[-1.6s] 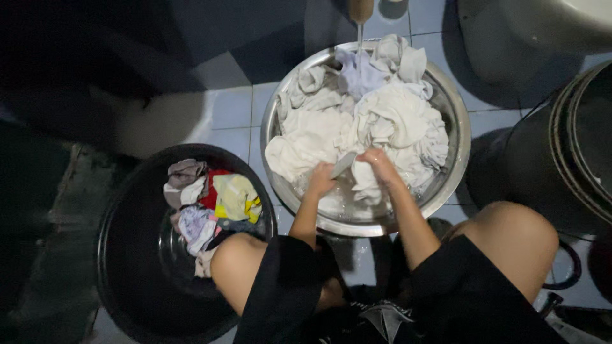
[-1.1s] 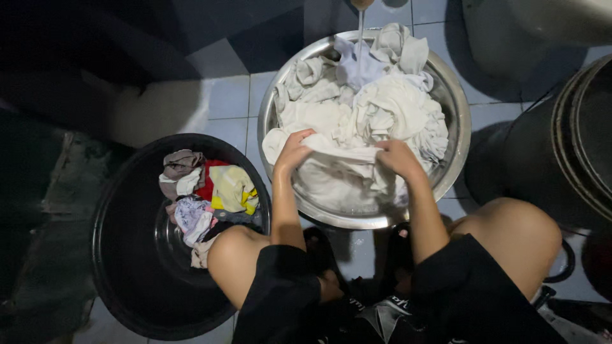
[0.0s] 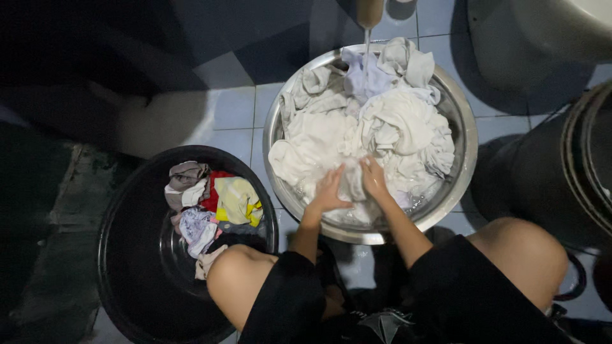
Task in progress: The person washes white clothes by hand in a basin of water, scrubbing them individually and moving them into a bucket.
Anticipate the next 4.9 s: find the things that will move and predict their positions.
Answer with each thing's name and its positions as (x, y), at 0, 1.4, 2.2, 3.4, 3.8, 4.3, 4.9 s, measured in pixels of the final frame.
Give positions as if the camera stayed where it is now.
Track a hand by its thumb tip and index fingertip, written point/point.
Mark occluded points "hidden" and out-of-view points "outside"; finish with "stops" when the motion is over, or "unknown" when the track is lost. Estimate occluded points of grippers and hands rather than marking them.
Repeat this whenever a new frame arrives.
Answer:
white garment: (352, 186) (343, 166) (351, 174) (363, 208) (419, 198) outside outside
left hand: (351, 209)/(339, 168) (303, 155)/(319, 143) (311, 166)/(330, 155) (381, 180)/(381, 184) (402, 170)/(415, 171) outside (464, 150)/(467, 139)
right hand: (361, 159)/(362, 155) (387, 152)/(364, 148) (391, 160)/(377, 156) (366, 235)/(370, 227) (498, 204)/(494, 209) outside (554, 180)/(569, 180)

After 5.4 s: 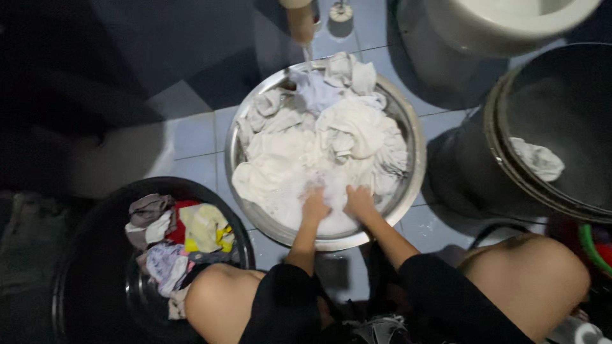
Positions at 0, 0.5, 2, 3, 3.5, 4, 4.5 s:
pale lavender garment: (337, 199) (335, 197) (318, 198) (331, 189) (332, 187) (323, 189) (324, 181)
left hand: (327, 201)/(324, 197) (322, 182)/(320, 177) (297, 167)/(291, 167) (329, 179)/(326, 163) (316, 165)/(317, 155) (284, 173)/(285, 165) (324, 195)/(322, 183)
right hand: (344, 208)/(350, 192) (344, 177)/(350, 177) (343, 202)/(340, 198) (339, 169)/(339, 161) (351, 157)/(346, 158) (356, 175)/(349, 175) (329, 178)/(347, 167)

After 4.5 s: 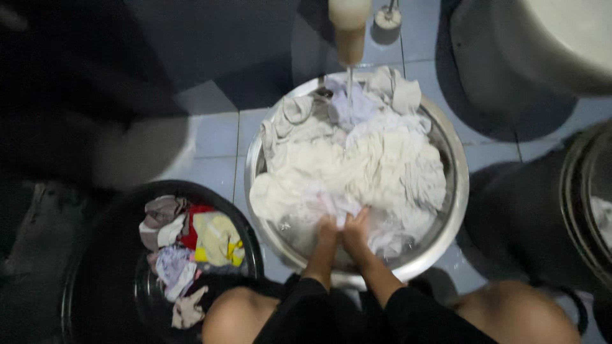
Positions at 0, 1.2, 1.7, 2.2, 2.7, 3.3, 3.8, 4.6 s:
pale lavender garment: (342, 212) (360, 215) (360, 222) (348, 208) (346, 236) (360, 210) (389, 195) (335, 209)
left hand: (340, 226)/(340, 214) (335, 207)/(340, 188) (329, 211)/(334, 195) (342, 227)/(343, 206) (316, 222)/(318, 210) (370, 249)/(340, 200) (311, 199)/(323, 188) (295, 198)/(294, 182)
right hand: (348, 210)/(369, 201) (387, 211)/(395, 182) (392, 219)/(392, 193) (362, 223)/(362, 207) (371, 229)/(369, 217) (349, 204)/(352, 202) (438, 184)/(433, 171) (376, 197)/(362, 194)

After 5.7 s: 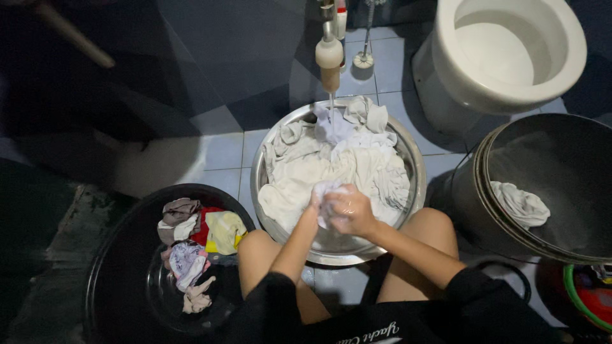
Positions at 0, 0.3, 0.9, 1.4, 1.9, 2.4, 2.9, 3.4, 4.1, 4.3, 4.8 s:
pale lavender garment: (328, 199) (345, 204) (362, 198) (566, 198) (510, 196) hidden hidden hidden hidden hidden hidden
cream white garment: (361, 170) (361, 170) (361, 170) (361, 170) (361, 170) (367, 179) (346, 189) (360, 185) (339, 199) (338, 198) (340, 215)
left hand: (336, 186)/(345, 188) (350, 187)/(353, 194) (360, 177)/(365, 181) (528, 153)/(540, 146) (491, 172)/(503, 158) (340, 206)/(336, 194) (338, 225)/(332, 212) (353, 203)/(344, 203) (318, 187)/(312, 174) (319, 190)/(318, 179) (333, 216)/(334, 213)
right hand: (334, 216)/(334, 208) (331, 243)/(324, 237) (383, 208)/(384, 198) outside (496, 196)/(499, 188) (363, 186)/(365, 177) (338, 212)/(342, 205) (361, 162)/(356, 164) (366, 195)/(373, 174) (359, 211)/(359, 186) (356, 224)/(352, 203)

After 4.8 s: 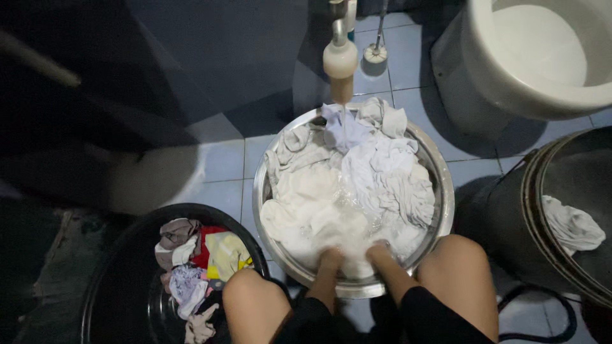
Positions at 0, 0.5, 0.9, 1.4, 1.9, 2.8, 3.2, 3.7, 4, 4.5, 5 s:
cream white garment: (350, 239) (358, 226) (369, 216) (357, 237) (350, 235) (363, 230) (412, 212) (365, 241) (353, 235) (337, 234) (344, 228)
left hand: (343, 241)/(343, 237) (302, 217)/(307, 216) (272, 213)/(273, 209) (265, 204)/(270, 199) (350, 240)/(332, 221) (376, 256)/(343, 214) (336, 222)/(340, 212) (373, 252)/(355, 221) (323, 233)/(338, 218) (300, 226)/(317, 208) (306, 212)/(322, 203)
right hand: (368, 249)/(362, 224) (416, 213)/(423, 185) (488, 184)/(469, 180) (450, 191)/(436, 193) (357, 239)/(363, 217) (355, 212)/(355, 214) (458, 191)/(450, 191) (366, 220)/(359, 222) (367, 216)/(353, 215) (370, 219)/(350, 217) (369, 220)/(362, 205)

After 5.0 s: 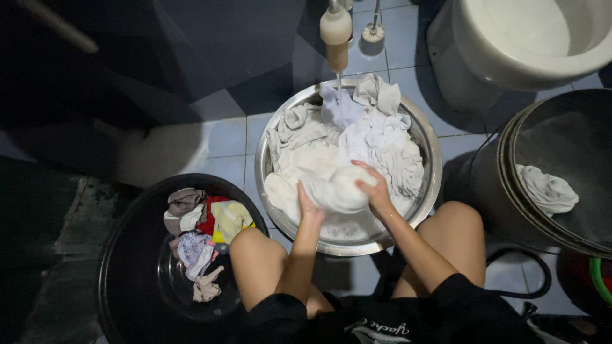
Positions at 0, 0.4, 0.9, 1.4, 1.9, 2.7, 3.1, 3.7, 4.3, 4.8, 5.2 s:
cream white garment: (337, 190) (342, 221) (349, 224) (463, 184) (523, 209) hidden hidden hidden hidden hidden hidden
grayish white garment: hidden hidden hidden hidden hidden (358, 207) (335, 214) (344, 198) (346, 216) (357, 225) (365, 203)
left hand: (301, 179)/(316, 171) (353, 192)/(360, 197) (355, 191)/(354, 197) (400, 143)/(425, 141) (504, 168)/(508, 150) (347, 206)/(342, 200) (332, 202)/(335, 200) (317, 187)/(311, 186) (333, 213)/(319, 195) (339, 229)/(332, 209) (347, 215)/(340, 198)
right hand: (360, 181)/(353, 168) (336, 254)/(329, 244) (348, 249)/(345, 241) (521, 195)/(519, 185) (571, 210)/(592, 205) (365, 214)/(368, 202) (332, 212)/(329, 204) (370, 196)/(371, 182) (367, 214)/(373, 215) (375, 213)/(379, 216) (371, 177)/(371, 184)

